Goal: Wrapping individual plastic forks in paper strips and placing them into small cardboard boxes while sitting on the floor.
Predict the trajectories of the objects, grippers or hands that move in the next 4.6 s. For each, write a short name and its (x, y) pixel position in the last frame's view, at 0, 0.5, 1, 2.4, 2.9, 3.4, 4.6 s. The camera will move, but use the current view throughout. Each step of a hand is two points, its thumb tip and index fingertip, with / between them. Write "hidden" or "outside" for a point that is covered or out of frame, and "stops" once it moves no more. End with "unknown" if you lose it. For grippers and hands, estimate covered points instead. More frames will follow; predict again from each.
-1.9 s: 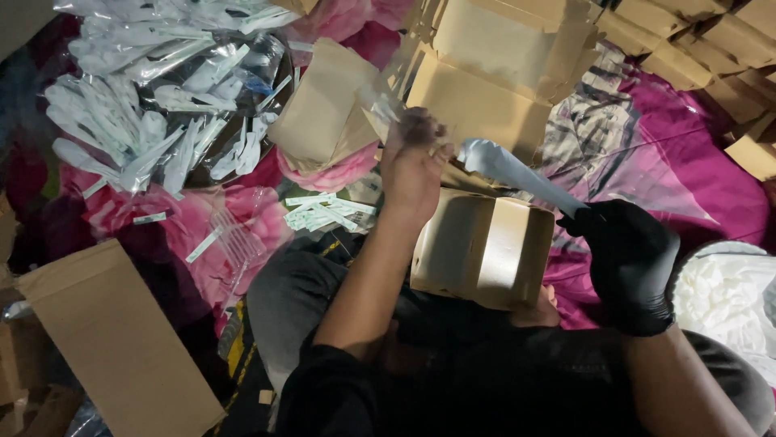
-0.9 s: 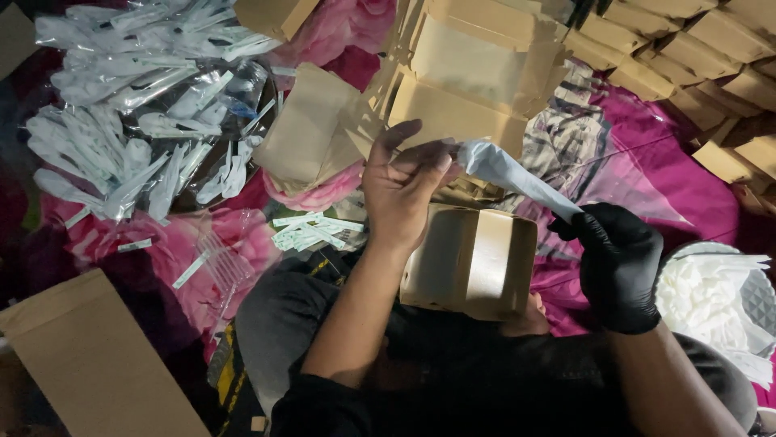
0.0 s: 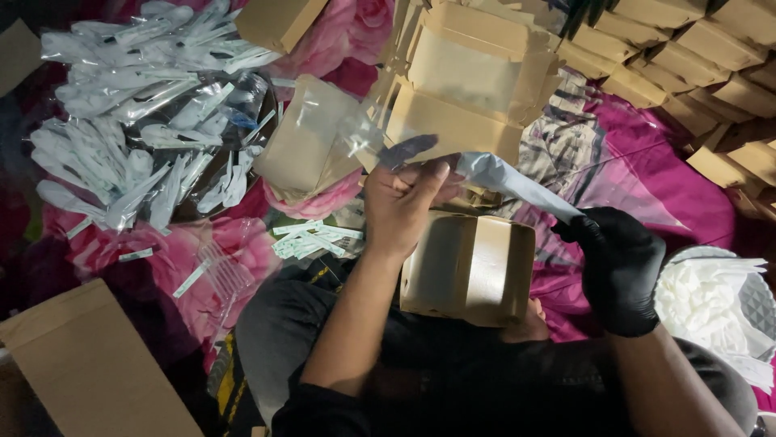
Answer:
napkin-wrapped plastic cutlery: (515, 183) (492, 195) (486, 187) (469, 171) (461, 184) (167, 169) (352, 161)
clear plastic sleeve: (373, 143) (453, 177) (476, 182) (471, 172) (468, 186) (170, 165) (359, 157)
left hand: (447, 170)/(443, 140) (471, 178)/(466, 152) (528, 204)/(517, 199) (536, 214)/(502, 245) (543, 215)/(505, 255) (258, 172)/(266, 148) (416, 194)/(394, 184)
right hand: (572, 218)/(569, 219) (538, 222)/(539, 225) (530, 217)/(530, 217) (530, 223)/(546, 205) (529, 223)/(543, 201) (457, 239)/(455, 230) (490, 272)/(487, 261)

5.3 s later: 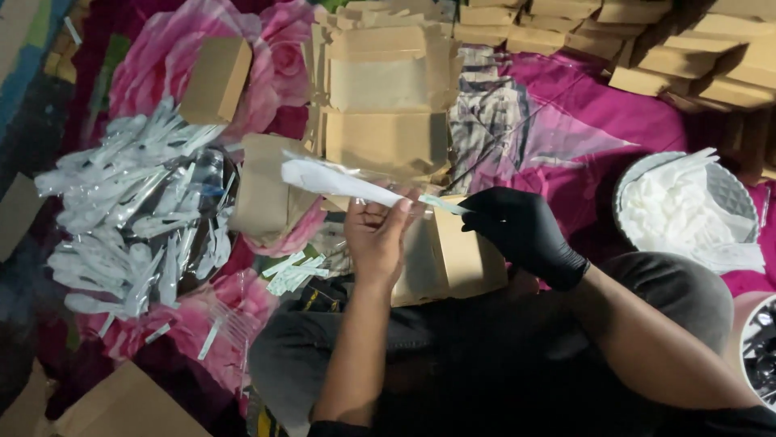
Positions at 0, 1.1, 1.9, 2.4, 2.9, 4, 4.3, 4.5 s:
napkin-wrapped plastic cutlery: (343, 185) (384, 196) (387, 201) (390, 199) (396, 200) (392, 209) (396, 210) (391, 214)
clear plastic sleeve: (349, 182) (389, 195) (392, 200) (394, 200) (400, 200) (396, 208) stops
paper-wrapped toothpick: (444, 204) (435, 210) (425, 210) stops
left hand: (409, 203)/(388, 184) (440, 222)/(422, 206) (434, 219)/(429, 211) (433, 212)/(429, 213) (442, 217)/(437, 222) (436, 215)/(434, 222) (425, 211)/(420, 216) (405, 212)/(397, 200)
right hand: (460, 223)/(460, 208) (457, 225)/(465, 228) (454, 222)/(466, 204) (453, 222)/(458, 211) (456, 225)/(462, 212) (455, 225)/(462, 208) (455, 222)/(457, 211) (454, 223)/(454, 213)

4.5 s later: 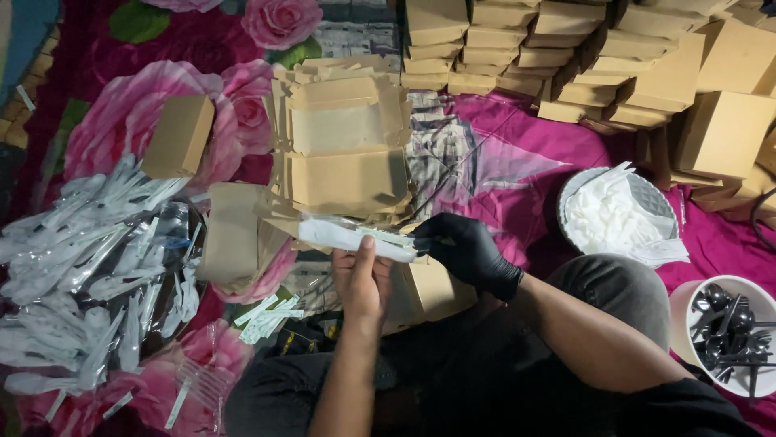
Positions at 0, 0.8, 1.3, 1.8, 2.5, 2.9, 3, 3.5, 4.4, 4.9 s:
napkin-wrapped plastic cutlery: (356, 240) (357, 241) (357, 241) (348, 240) (376, 231) (237, 260) (219, 279) (243, 275) (226, 262) (297, 238)
clear plastic sleeve: (361, 238) (362, 240) (362, 240) (352, 238) (380, 231) (239, 259) (219, 277) (243, 274) (225, 260) (302, 233)
paper-wrapped toothpick: (384, 235) (384, 237) (383, 236) (373, 234) hidden hidden hidden hidden hidden (322, 225)
thin clear plastic straw: hidden hidden hidden hidden hidden hidden hidden hidden (386, 217) (420, 212)
left hand: (369, 236)/(361, 227) (372, 236)/(362, 232) (371, 237)/(363, 233) (364, 234)/(355, 232) (395, 239)/(392, 254) (276, 262)/(285, 256) (246, 280)/(257, 269) (281, 308)/(243, 289) (238, 253)/(235, 244) (317, 232)/(306, 219)
right hand: (416, 243)/(415, 234) (406, 256)/(408, 242) (410, 252)/(409, 245) (406, 253)/(406, 238) (429, 242)/(429, 229) (356, 267)/(352, 260) (301, 292)/(296, 287) outside (423, 229)/(419, 228) (466, 212)/(462, 212)

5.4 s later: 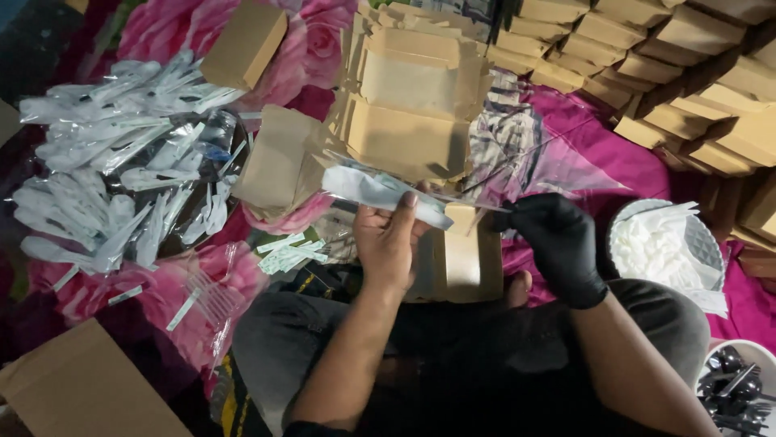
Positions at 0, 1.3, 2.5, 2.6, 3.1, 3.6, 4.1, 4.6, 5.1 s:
napkin-wrapped plastic cutlery: (384, 195) (417, 209) (413, 210) (414, 210) (420, 211) (420, 215) (418, 215) (414, 218) (407, 216)
clear plastic sleeve: (388, 192) (422, 206) (416, 209) (416, 208) (422, 209) (423, 214) (421, 213) (417, 216) (410, 213)
paper-wrapped toothpick: (390, 183) (430, 200) hidden hidden hidden hidden hidden hidden hidden
thin clear plastic straw: (463, 200) (449, 207) hidden hidden hidden hidden hidden hidden hidden
left hand: (411, 199)/(402, 192) (445, 209)/(432, 205) (402, 198)/(402, 184) (395, 197)/(396, 180) (411, 198)/(393, 184) (422, 203)/(402, 194) (427, 209)/(407, 201) (419, 204)/(402, 194) (408, 199)/(382, 189)
right hand: (503, 213)/(508, 204) (477, 232)/(485, 220) (480, 224)/(479, 218) (484, 220)/(483, 213) (493, 218)/(495, 212) (481, 226)/(482, 220) (482, 221)/(480, 217) (481, 224)/(477, 221) (466, 233)/(460, 219)

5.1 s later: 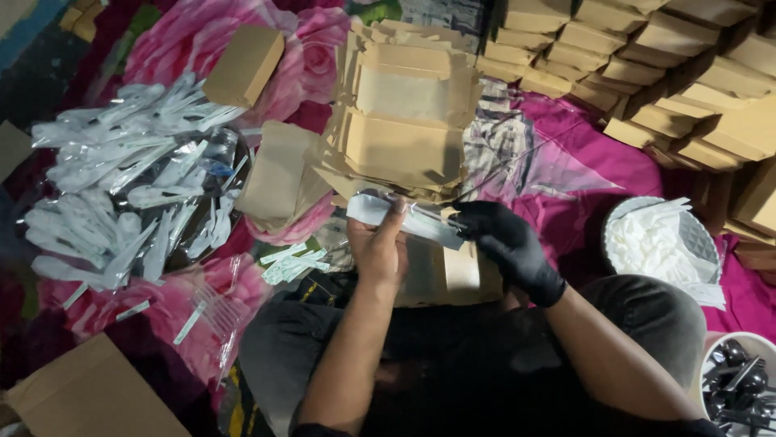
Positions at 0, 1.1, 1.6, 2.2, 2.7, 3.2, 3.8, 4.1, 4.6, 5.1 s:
napkin-wrapped plastic cutlery: (404, 220) (460, 210) (462, 258) (472, 275) (492, 301) (492, 308) (439, 272) (430, 266) (427, 271) (428, 280)
clear plastic sleeve: (406, 217) (463, 209) (465, 254) (473, 271) (492, 297) (492, 304) (439, 270) (430, 264) (427, 268) (428, 278)
left hand: (404, 204)/(379, 196) (411, 212)/(402, 189) (476, 245)/(474, 222) (488, 247)/(487, 236) (478, 247)/(483, 232) (463, 252)/(476, 241) (437, 227)/(445, 226) (415, 220)/(417, 228) (414, 229)/(413, 239) (424, 240)/(419, 235)
right hand: (461, 233)/(455, 220) (518, 194)/(516, 183) (500, 229)/(494, 207) (487, 234)/(493, 223) (498, 237)/(497, 226) (504, 242)/(500, 242) (447, 223)/(448, 217) (432, 220)/(432, 218) (431, 231)/(437, 225) (445, 253)/(444, 250)

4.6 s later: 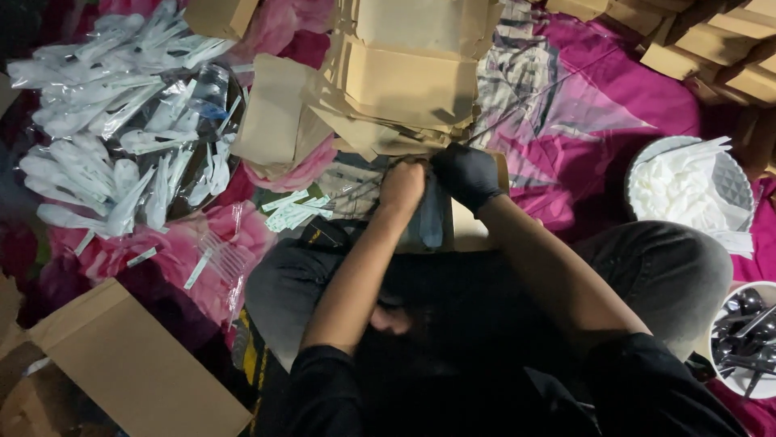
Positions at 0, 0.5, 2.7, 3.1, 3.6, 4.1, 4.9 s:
napkin-wrapped plastic cutlery: (432, 212) (432, 221) (433, 220) (436, 230) (438, 218) hidden hidden
clear plastic sleeve: (432, 210) (432, 219) (433, 220) (436, 230) (438, 218) hidden hidden
small kraft cardboard box: (452, 206) (452, 206) (447, 233) (447, 241) (443, 219) (439, 205) (444, 208)
left hand: (419, 169)/(418, 180) (429, 179)/(424, 175) (376, 248)/(396, 214) (399, 285)/(401, 263) (410, 263)/(397, 242) (401, 216)/(383, 207) (406, 217)/(395, 191)
right hand: (437, 170)/(443, 164) (450, 192)/(449, 190) (503, 238)/(499, 230) (499, 249)/(489, 237) (498, 240)/(494, 213) (473, 175)/(470, 156) (470, 192)/(467, 161)

